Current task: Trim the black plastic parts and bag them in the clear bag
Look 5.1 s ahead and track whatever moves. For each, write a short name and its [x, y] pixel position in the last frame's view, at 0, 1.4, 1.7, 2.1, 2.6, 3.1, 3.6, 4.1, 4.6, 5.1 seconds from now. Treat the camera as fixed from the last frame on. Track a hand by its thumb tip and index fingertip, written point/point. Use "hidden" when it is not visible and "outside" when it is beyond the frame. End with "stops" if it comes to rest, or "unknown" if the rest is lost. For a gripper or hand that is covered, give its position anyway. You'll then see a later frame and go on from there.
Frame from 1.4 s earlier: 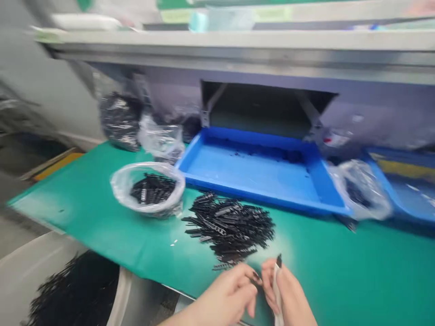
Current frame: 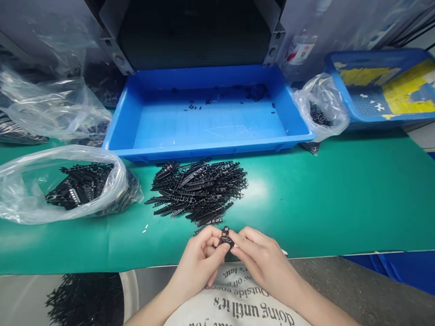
white-handled trimming knife: [257, 247] hidden hidden [238, 235] [259, 235] [258, 231] [238, 233] [239, 224] [240, 217] [241, 211]
bunch of black plastic strips: [226, 238] [223, 235] [223, 235] [196, 217] [200, 216] [210, 234] [211, 230] [216, 232] [216, 234] [195, 232]
left hand: [230, 241]/[226, 245] [228, 238]/[225, 242] [227, 238]/[223, 241] [203, 217]/[202, 220] [205, 198]/[206, 195] [229, 239]/[225, 240] [225, 227]/[224, 229] [228, 231]/[228, 235] [226, 231]/[219, 245] [205, 226]/[207, 224]
right hand: [236, 248]/[224, 235] [232, 244]/[219, 231] [232, 245]/[219, 234] [239, 237]/[227, 228] [234, 220]/[229, 222] [234, 221]/[232, 229] [239, 233]/[222, 216] [236, 233]/[220, 220] [233, 236]/[219, 225] [231, 209]/[227, 200]

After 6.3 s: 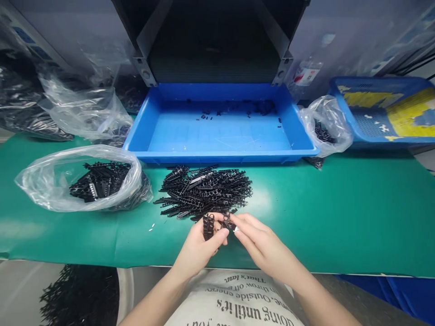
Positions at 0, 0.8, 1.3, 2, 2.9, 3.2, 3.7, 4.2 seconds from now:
white-handled trimming knife: [237, 230] [245, 217] [249, 211] [275, 228] hidden hidden [243, 226] hidden
bunch of black plastic strips: [209, 226] [210, 230] [203, 231] [228, 224] [219, 223] stops
left hand: [226, 227]/[223, 221] [223, 228]/[221, 227] [214, 227]/[215, 227] [244, 233]/[242, 230] [231, 226]/[231, 224] stops
right hand: [238, 231]/[223, 219] [235, 235]/[222, 221] [238, 209]/[237, 202] [255, 225]/[248, 225] [246, 232]/[231, 219] [244, 233]/[230, 220] [244, 228]/[232, 214] [240, 233]/[226, 219]

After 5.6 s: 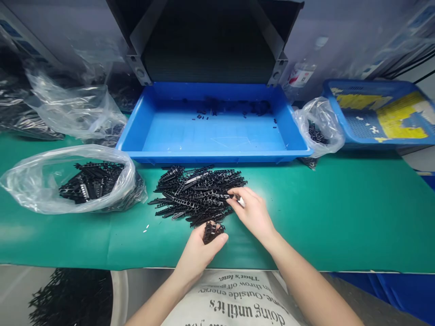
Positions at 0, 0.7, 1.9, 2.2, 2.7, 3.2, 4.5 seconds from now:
white-handled trimming knife: [241, 201] [263, 210] [256, 231] [254, 232] [240, 195] [268, 196] hidden
bunch of black plastic strips: [213, 232] [204, 218] [210, 220] [209, 220] [194, 218] [190, 212] [211, 218]
left hand: [225, 232]/[215, 239] [222, 214]/[224, 216] [224, 220]/[221, 216] [223, 218]/[221, 218] [208, 215]/[207, 212] [207, 209]/[202, 217] [230, 219]/[224, 215]
right hand: [229, 200]/[227, 194] [245, 207]/[240, 208] [233, 226]/[223, 215] [230, 226]/[221, 216] [228, 194]/[226, 185] [251, 191]/[250, 197] [240, 226]/[226, 216]

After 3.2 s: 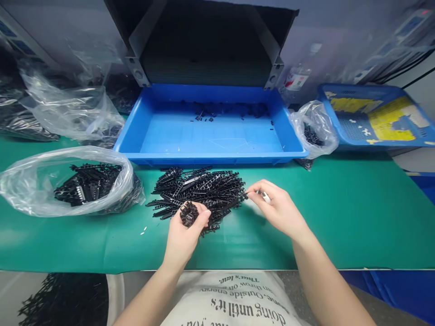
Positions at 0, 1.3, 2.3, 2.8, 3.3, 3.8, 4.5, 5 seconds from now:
white-handled trimming knife: [266, 197] hidden [242, 181] [269, 217] [240, 222] hidden hidden [243, 190]
bunch of black plastic strips: [189, 214] [210, 219] [208, 225] [206, 214] [208, 218] [210, 221] [209, 220] [194, 224]
left hand: [206, 210]/[201, 218] [229, 220]/[223, 216] [228, 228]/[224, 227] [225, 218]/[224, 217] [229, 220]/[225, 215] [228, 222]/[224, 217] [225, 219]/[223, 220] [213, 217]/[209, 230]
right hand: [249, 192]/[248, 198] [238, 227]/[224, 217] [232, 182]/[230, 178] [249, 219]/[245, 225] [242, 225]/[227, 209] [238, 228]/[226, 216] [232, 227]/[221, 214] [231, 193]/[231, 187]

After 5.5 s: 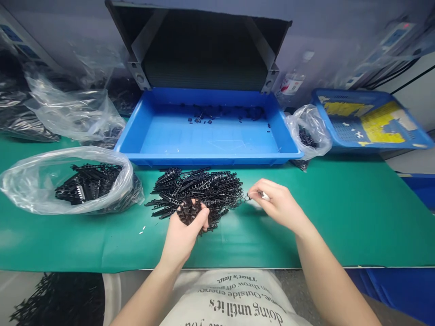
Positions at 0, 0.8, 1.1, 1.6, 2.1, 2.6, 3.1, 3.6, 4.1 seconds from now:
white-handled trimming knife: [264, 196] [234, 224] [241, 227] [254, 232] [254, 218] [243, 181] [242, 182] [262, 200] [251, 212]
bunch of black plastic strips: [190, 212] [205, 216] [206, 219] [207, 220] [204, 220] [209, 227] [212, 226] [194, 212] [215, 221]
left hand: [207, 208]/[205, 213] [224, 217]/[222, 217] [222, 219]/[221, 223] [222, 221]/[221, 229] [222, 219]/[219, 227] [226, 231]/[225, 227] [229, 230]/[228, 230] [213, 210]/[209, 208] [234, 224]/[231, 226]
right hand: [249, 191]/[251, 200] [237, 225]/[222, 218] [233, 227]/[222, 216] [231, 226]/[221, 216] [235, 211]/[230, 207] [236, 183]/[234, 183] [234, 185]/[229, 180] [248, 199]/[243, 202] [238, 212]/[231, 203]

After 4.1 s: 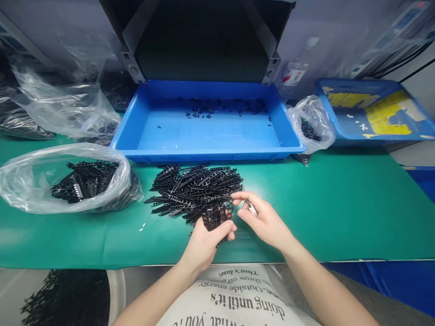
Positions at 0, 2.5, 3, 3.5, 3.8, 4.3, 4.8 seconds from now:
white-handled trimming knife: [251, 208] hidden hidden [271, 227] [262, 226] [255, 225] [258, 237]
bunch of black plastic strips: [215, 217] [27, 175] hidden hidden hidden hidden hidden
left hand: [234, 220]/[231, 222] [61, 170]/[51, 165] [124, 165]/[133, 166] [196, 178]/[201, 178] [233, 223]/[233, 221] [236, 230]/[230, 229] [235, 228]/[226, 225]

